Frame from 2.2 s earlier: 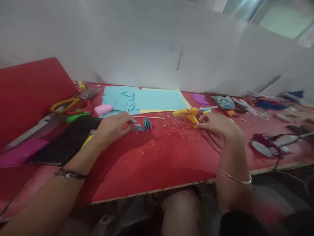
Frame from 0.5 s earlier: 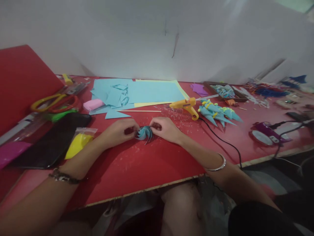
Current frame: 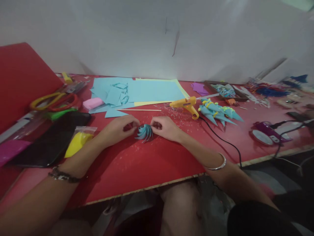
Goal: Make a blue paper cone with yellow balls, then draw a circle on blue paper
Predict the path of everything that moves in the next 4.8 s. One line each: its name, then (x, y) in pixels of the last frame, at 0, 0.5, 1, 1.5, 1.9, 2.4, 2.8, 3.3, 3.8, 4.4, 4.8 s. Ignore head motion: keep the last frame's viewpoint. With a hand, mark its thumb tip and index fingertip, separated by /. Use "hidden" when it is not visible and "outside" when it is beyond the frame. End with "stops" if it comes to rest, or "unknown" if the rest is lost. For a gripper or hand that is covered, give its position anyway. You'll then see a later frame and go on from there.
blue paper swirl: (145, 132) (145, 134) (144, 134) (144, 134) (144, 134) (144, 134) (145, 134) (144, 126) (143, 128) (141, 132) (144, 134)
left hand: (136, 127)/(137, 128) (143, 135)/(136, 135) (139, 130)/(138, 132) (139, 130)/(138, 132) (138, 130)/(138, 131) (138, 129)/(138, 131) (138, 130)/(138, 131) (146, 140)/(145, 111) (146, 136)/(148, 113) (146, 139)/(149, 120) (142, 133)/(138, 128)
right hand: (153, 129)/(153, 130) (151, 131)/(149, 129) (152, 130)/(149, 130) (152, 131)/(151, 131) (152, 131)/(151, 132) (152, 130)/(151, 133) (152, 131)/(150, 130) (152, 126)/(151, 127) (148, 128)/(150, 132) (147, 131)/(147, 132) (150, 131)/(151, 132)

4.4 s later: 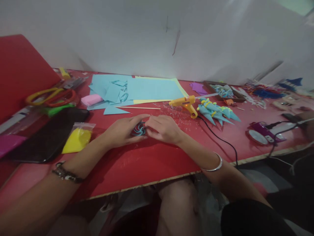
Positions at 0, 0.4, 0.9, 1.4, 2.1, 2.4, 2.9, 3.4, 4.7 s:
left hand: (145, 136)/(148, 118) (141, 130)/(137, 125) (141, 131)/(137, 130) (141, 130)/(139, 133) (142, 128)/(139, 129) (142, 128)/(139, 129) (142, 128)/(139, 128) (141, 126)/(137, 128) (140, 137)/(134, 136)
right hand: (146, 128)/(146, 130) (149, 129)/(150, 130) (151, 131)/(151, 131) (149, 131)/(150, 132) (148, 128)/(145, 128) (148, 128)/(145, 128) (149, 125)/(146, 125) (147, 126)/(145, 127) (145, 146)/(135, 125)

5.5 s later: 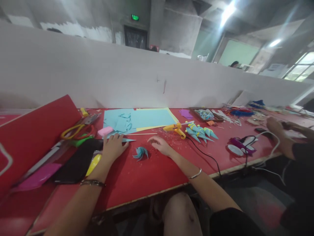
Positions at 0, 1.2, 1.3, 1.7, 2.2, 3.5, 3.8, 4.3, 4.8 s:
yellow hot glue gun: (176, 128) (176, 128) (176, 128) (176, 128) (176, 128) (174, 127) (174, 125) (160, 123) (151, 127)
blue paper cone: (127, 140) (139, 143) (139, 142) (140, 141) (135, 137) (128, 132) (130, 131) (128, 133) (131, 133)
left hand: (127, 141)/(123, 136) (132, 136)/(133, 133) (133, 137)/(133, 133) (133, 136)/(133, 133) (140, 144)/(144, 136) (137, 137)/(132, 136) (135, 138)/(134, 139) (129, 137)/(130, 137) (130, 137)/(130, 140)
right hand: (151, 144)/(147, 143) (141, 144)/(139, 136) (140, 145)/(137, 139) (143, 144)/(142, 144) (139, 140)/(136, 139) (175, 133)/(181, 129) (175, 130)/(177, 129) (156, 130)/(161, 127) (150, 135)/(152, 132)

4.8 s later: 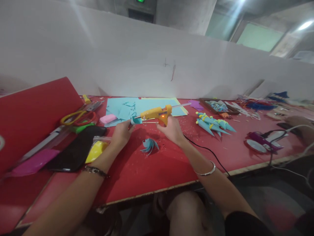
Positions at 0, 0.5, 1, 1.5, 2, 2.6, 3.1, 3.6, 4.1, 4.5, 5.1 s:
left hand: (134, 126)/(134, 128) (133, 126)/(134, 129) (132, 125)/(133, 127) (131, 125)/(132, 126) (131, 124)/(133, 125) (130, 124)/(132, 124) (128, 123)/(130, 121) (127, 125)/(129, 123) (129, 125)/(129, 125) (128, 124)/(128, 124) (127, 124)/(126, 125)
right hand: (157, 123)/(159, 120) (160, 124)/(159, 122) (161, 125)/(159, 122) (161, 124)/(157, 120) (154, 125)/(157, 119) (160, 125)/(158, 121) (163, 124)/(159, 120) (156, 125)/(157, 116) (158, 126)/(155, 118) (160, 126)/(157, 120) (163, 123)/(160, 117)

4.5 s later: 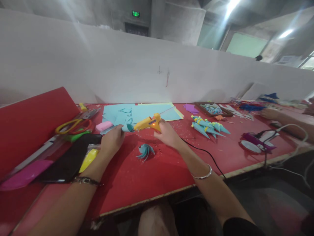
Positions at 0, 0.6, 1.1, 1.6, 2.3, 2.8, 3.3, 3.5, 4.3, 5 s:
left hand: (124, 131)/(124, 131) (123, 131)/(123, 131) (125, 133)/(124, 132) (127, 134)/(126, 133) (128, 135)/(127, 135) (127, 133)/(126, 133) (127, 134)/(126, 135) (127, 134)/(127, 136) (130, 135)/(129, 138) (130, 133)/(127, 139)
right hand: (156, 131)/(153, 125) (159, 128)/(155, 122) (159, 127)/(156, 121) (159, 126)/(156, 119) (157, 125)/(156, 117) (155, 128)/(155, 119) (159, 128)/(156, 120) (159, 127)/(156, 120) (159, 126)/(157, 117) (152, 127)/(154, 116)

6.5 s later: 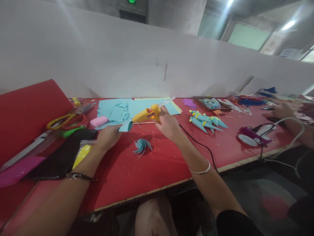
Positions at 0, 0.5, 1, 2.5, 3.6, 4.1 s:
yellow hot glue gun: (149, 114) (158, 112) (154, 120) stops
blue paper swirl: (142, 146) (142, 146) (142, 146) (142, 146) (142, 146) (138, 139)
blue paper cone: (126, 127) (122, 122) (118, 119) (129, 140) (131, 137) (134, 136)
left hand: (120, 130)/(125, 129) (122, 126)/(120, 132) (117, 123)/(115, 125) (132, 142)/(130, 139) (132, 140)/(129, 128) (143, 147)/(141, 124)
right hand: (158, 120)/(154, 112) (160, 119)/(162, 113) (156, 125)/(156, 121) (150, 133)/(153, 135) (140, 140)/(140, 142) (139, 131)/(139, 133)

